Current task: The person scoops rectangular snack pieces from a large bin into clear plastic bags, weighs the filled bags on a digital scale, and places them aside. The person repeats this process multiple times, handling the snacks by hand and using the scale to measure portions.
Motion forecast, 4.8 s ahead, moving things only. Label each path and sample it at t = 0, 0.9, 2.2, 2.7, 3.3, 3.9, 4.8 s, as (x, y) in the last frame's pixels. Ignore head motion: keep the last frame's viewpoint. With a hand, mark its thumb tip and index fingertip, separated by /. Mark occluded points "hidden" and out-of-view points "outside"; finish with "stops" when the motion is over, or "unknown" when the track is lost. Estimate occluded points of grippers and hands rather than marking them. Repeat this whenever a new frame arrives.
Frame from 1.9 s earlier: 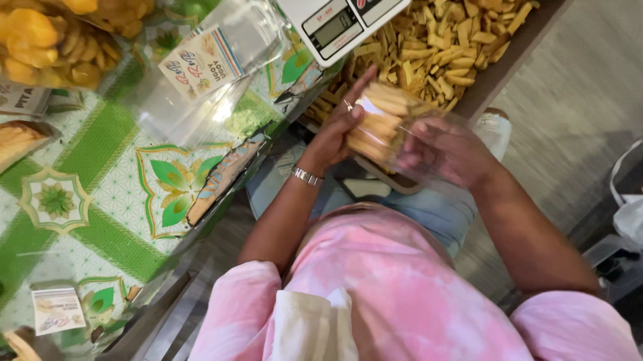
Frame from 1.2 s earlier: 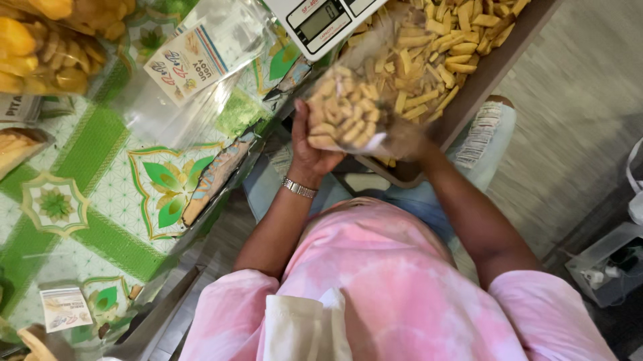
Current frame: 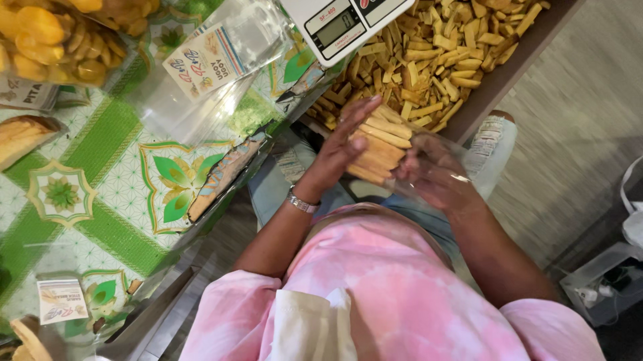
clear labeled plastic bag of snack sticks: (382, 148) (384, 151) (368, 151) (382, 156) (356, 137) (334, 130) (357, 148)
left hand: (366, 139)/(377, 103) (361, 154)/(365, 99) (344, 180)/(349, 112) (370, 193)/(369, 111) (347, 157)/(343, 97) (282, 115)/(313, 91) (336, 164)/(337, 99)
right hand: (415, 166)/(416, 154) (419, 163)/(415, 157) (421, 158)/(405, 146) (418, 144)/(408, 156) (386, 147)/(379, 142) (404, 137)/(405, 129) (423, 176)/(412, 161)

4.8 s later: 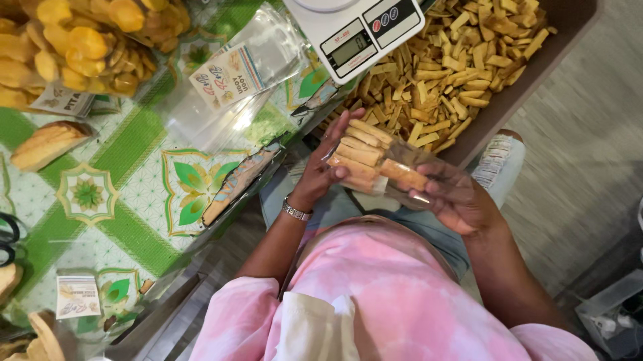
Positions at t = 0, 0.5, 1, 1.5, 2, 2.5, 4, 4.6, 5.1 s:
clear labeled plastic bag of snack sticks: (367, 157) (375, 158) (372, 160) (379, 165) (365, 148) (458, 191) (380, 152) (408, 174) (402, 173)
golden rectangular snack stick: (404, 174) (401, 172) (410, 191) (396, 180) hidden hidden hidden hidden hidden
left hand: (346, 172)/(348, 110) (355, 152)/(348, 110) (356, 153)/(351, 118) (373, 178)/(363, 124) (365, 170)/(353, 118) (416, 154)/(432, 150) (321, 127)/(349, 97) (377, 165)/(388, 127) (376, 161)/(383, 121)
right hand: (431, 185)/(421, 171) (425, 185)/(416, 166) (423, 186)/(409, 165) (422, 191)/(410, 173) (393, 170)/(392, 167) (502, 192)/(476, 154) (474, 196)/(466, 186) (431, 192)/(439, 186) (419, 208)/(417, 196)

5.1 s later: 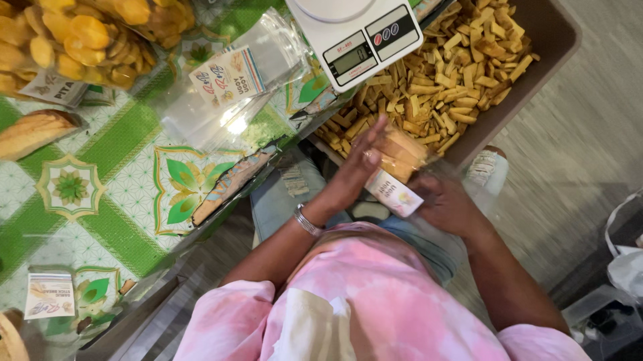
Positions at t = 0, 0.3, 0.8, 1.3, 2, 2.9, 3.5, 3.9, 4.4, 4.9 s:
clear labeled plastic bag of snack sticks: (398, 168) (387, 173) (395, 164) (378, 147) (356, 181) (362, 159) (381, 182) (382, 195) (382, 197) (369, 182)
golden rectangular snack stick: hidden hidden hidden hidden hidden (440, 179) (408, 201) hidden hidden hidden
left hand: (376, 152)/(383, 117) (363, 128)/(381, 122) (379, 154)/(380, 117) (335, 132)/(366, 117) (303, 141)/(365, 132) (331, 140)/(349, 122) (348, 149)/(364, 129) (356, 145)/(375, 137) (357, 150)/(376, 147) (341, 147)/(368, 153)
right hand: (411, 205)/(410, 192) (406, 207)/(398, 188) (437, 192)/(408, 169) (527, 152)/(493, 145) (399, 165)/(399, 160) (470, 167)/(464, 166) (427, 205)/(418, 194) (427, 212)/(417, 198) (400, 216)/(399, 197) (487, 202)/(460, 169)

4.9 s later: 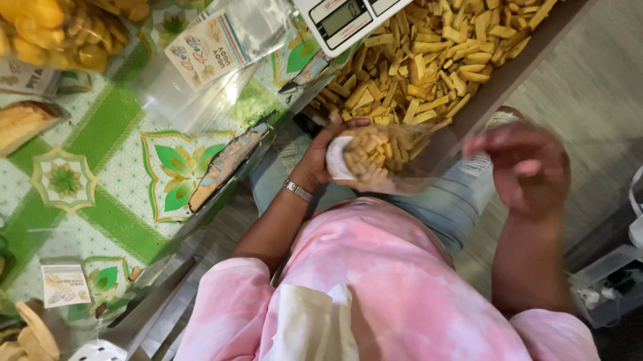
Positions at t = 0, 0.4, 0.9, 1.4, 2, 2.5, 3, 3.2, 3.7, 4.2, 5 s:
clear labeled plastic bag of snack sticks: (370, 156) (392, 126) (353, 98) (359, 114) (361, 118) (374, 147) (382, 158) (379, 159) (375, 163) (368, 155) (378, 150)
left hand: (338, 120)/(368, 125) (344, 122)/(357, 101) (309, 100)/(345, 82) (299, 87)/(356, 93) (297, 95)/(339, 75) (341, 142)/(362, 105) (356, 141)/(364, 124) (356, 148)/(356, 128) (346, 153)/(359, 122) (322, 136)/(346, 94) (361, 146)/(368, 108)
right hand: (497, 175)/(468, 139) (375, 174)/(431, 91) (427, 124)/(409, 125) (439, 116)/(437, 104) (458, 140)/(448, 123) (404, 168)/(393, 148) (407, 164)/(401, 153) (404, 174)/(405, 155) (399, 180)/(401, 170) (433, 162)/(414, 146) (389, 169)/(397, 159)

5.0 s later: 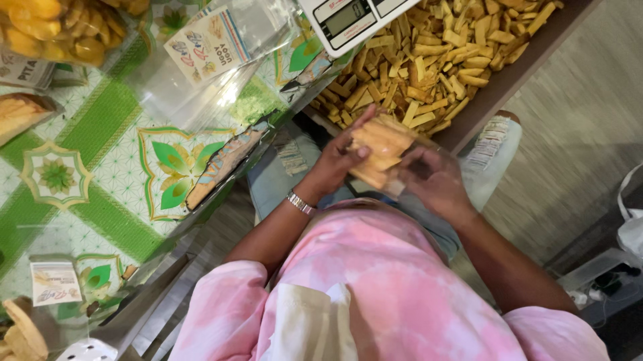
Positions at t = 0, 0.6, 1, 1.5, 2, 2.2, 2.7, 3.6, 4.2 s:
clear labeled plastic bag of snack sticks: (382, 151) (400, 129) (386, 139) (346, 154) (355, 151) (361, 153) (357, 151) (379, 122) (386, 119)
handful of golden snack sticks: hidden hidden hidden hidden hidden hidden hidden (425, 52) (503, 47)
left hand: (365, 147)/(372, 109) (343, 112)/(394, 118) (374, 185)/(362, 109) (355, 184)/(328, 121) (346, 163)/(336, 119) (369, 177)/(344, 118) (368, 178)/(338, 115) (383, 150)/(358, 92) (379, 150)/(367, 88)
right hand: (392, 170)/(400, 160) (418, 176)/(478, 78) (389, 183)/(411, 96) (479, 74)/(479, 61) (467, 97)/(477, 62) (469, 91)/(483, 52) (459, 78)/(477, 38) (424, 64)/(431, 39) (502, 57)/(498, 30)

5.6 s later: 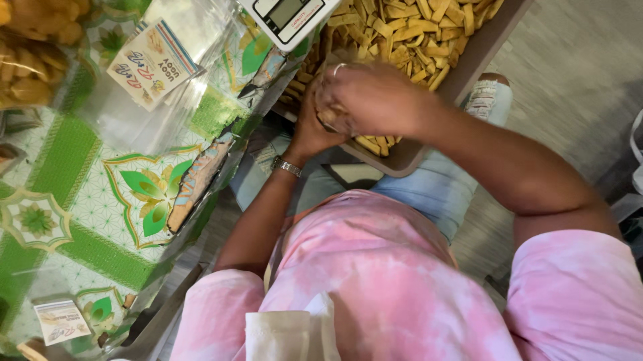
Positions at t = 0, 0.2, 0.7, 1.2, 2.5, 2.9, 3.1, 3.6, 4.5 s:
clear labeled plastic bag of snack sticks: (337, 105) (337, 94) (351, 52) (347, 54) (344, 105) (343, 103) (340, 102) (344, 99) (317, 80)
handful of golden snack sticks: (337, 110) (337, 96) (346, 50) (345, 50) hidden hidden hidden hidden hidden
left hand: (353, 135)/(320, 72) (349, 133)/(311, 66) (359, 100)/(306, 9) (358, 105)/(314, 24) (353, 137)/(327, 74) (354, 138)/(326, 73) (353, 137)/(323, 72) (351, 137)/(318, 71) (344, 137)/(270, 49)
right hand: (338, 122)/(333, 109) (362, 93)/(342, 78) (368, 132)/(383, 105) (378, 112)/(381, 92) (375, 130)/(342, 94) (365, 129)/(332, 89) (355, 134)/(339, 101) (359, 89)/(371, 86) (349, 125)/(345, 30)

